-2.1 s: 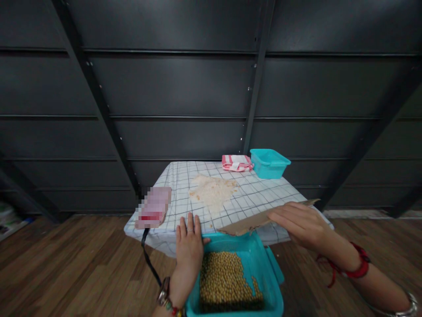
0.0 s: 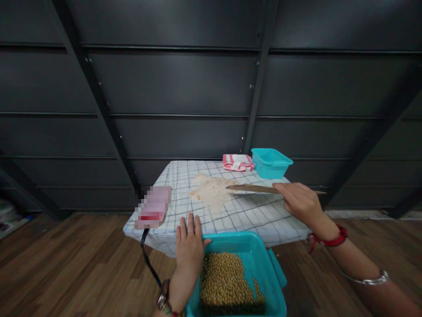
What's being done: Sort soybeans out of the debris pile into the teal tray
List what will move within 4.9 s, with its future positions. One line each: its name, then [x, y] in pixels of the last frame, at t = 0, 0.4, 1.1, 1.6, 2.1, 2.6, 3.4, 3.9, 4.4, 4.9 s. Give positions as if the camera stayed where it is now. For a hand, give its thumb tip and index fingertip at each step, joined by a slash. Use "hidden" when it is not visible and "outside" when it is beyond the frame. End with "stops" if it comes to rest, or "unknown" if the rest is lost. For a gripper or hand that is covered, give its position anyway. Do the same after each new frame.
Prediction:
brown cardboard sheet: [269, 189] [250, 175] [246, 178] [232, 175] [236, 184] [249, 189] [247, 186] [253, 215] [238, 200] [231, 187]
right hand: [287, 193]/[269, 185] [258, 175]/[249, 171] [256, 177]/[245, 174] [236, 173]/[228, 170] [245, 181]/[234, 181] [263, 186]/[248, 186] [264, 187]/[249, 185] [271, 222]/[257, 220] [248, 206]/[237, 206] [237, 191]/[230, 192]

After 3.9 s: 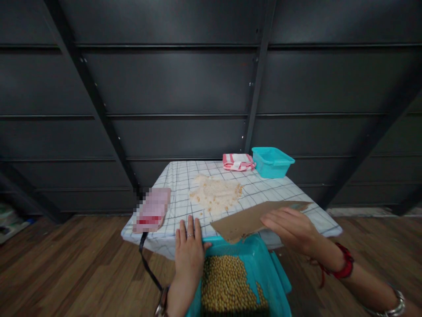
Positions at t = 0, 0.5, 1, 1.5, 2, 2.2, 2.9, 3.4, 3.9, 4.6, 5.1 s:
brown cardboard sheet: [255, 219] [239, 203] [232, 189] [240, 202] [242, 219] [231, 207] [257, 176] [245, 173] [220, 168] [228, 163] [224, 168]
right hand: [275, 226]/[260, 224] [249, 209]/[238, 209] [237, 193]/[230, 194] [255, 204]/[243, 203] [255, 231]/[244, 225] [240, 216]/[232, 213] [262, 174]/[252, 172] [237, 176]/[238, 169] [213, 175]/[214, 167] [220, 159]/[223, 160] [219, 171]/[220, 166]

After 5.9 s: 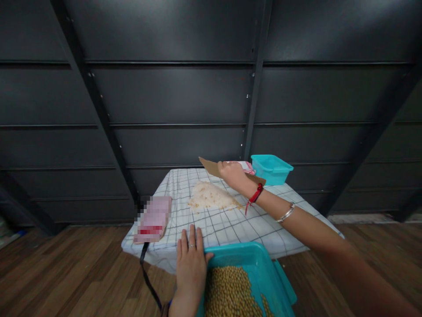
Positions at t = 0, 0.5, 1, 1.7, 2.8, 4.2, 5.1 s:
brown cardboard sheet: [226, 172] [256, 194] [265, 210] [251, 188] [259, 191] [267, 207] [267, 213]
right hand: [223, 171]/[221, 168] [273, 202]/[260, 198] [290, 213]/[277, 213] [269, 185]/[259, 185] [266, 188]/[259, 188] [275, 206]/[265, 205] [278, 216]/[267, 213]

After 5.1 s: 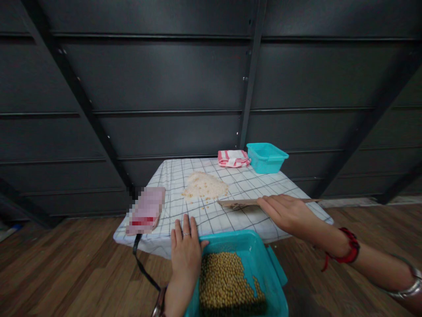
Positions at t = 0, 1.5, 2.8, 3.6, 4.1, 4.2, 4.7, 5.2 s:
brown cardboard sheet: [258, 203] [255, 216] [260, 238] [243, 197] [228, 187] [227, 188] [225, 193] [225, 193]
right hand: [269, 205]/[259, 202] [263, 225]/[256, 222] [284, 251]/[266, 243] [261, 199]/[251, 197] [235, 184]/[229, 183] [231, 185]/[225, 184] [230, 193]/[224, 192] [228, 194]/[221, 192]

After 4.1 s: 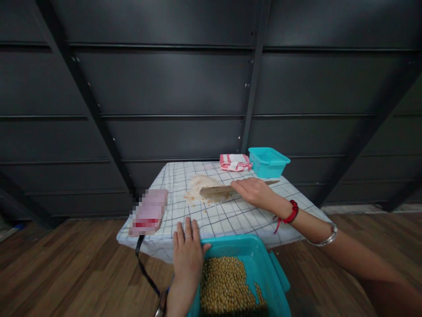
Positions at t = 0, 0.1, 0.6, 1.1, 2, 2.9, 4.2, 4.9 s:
brown cardboard sheet: [232, 189] [230, 190] [229, 196] [229, 195] [227, 200] [228, 202] [226, 205] [225, 201]
right hand: [239, 187]/[233, 186] [235, 187]/[229, 186] [234, 196]/[227, 194] [232, 196]/[225, 194] [232, 201]/[226, 199] [235, 202]/[229, 199] [235, 205]/[229, 203] [235, 200]/[229, 200]

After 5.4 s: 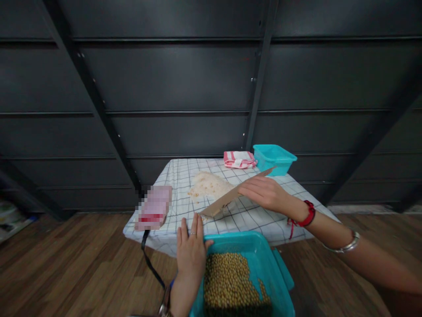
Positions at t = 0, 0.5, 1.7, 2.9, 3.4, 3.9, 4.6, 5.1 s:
brown cardboard sheet: [233, 195] [237, 194] [236, 193] [241, 200] [242, 203] [247, 209] [253, 204] [255, 211]
right hand: [247, 192]/[238, 193] [251, 190]/[242, 191] [246, 186]/[239, 187] [251, 197]/[243, 196] [252, 199]/[242, 198] [264, 203]/[251, 205] [272, 196]/[256, 198] [271, 204]/[258, 206]

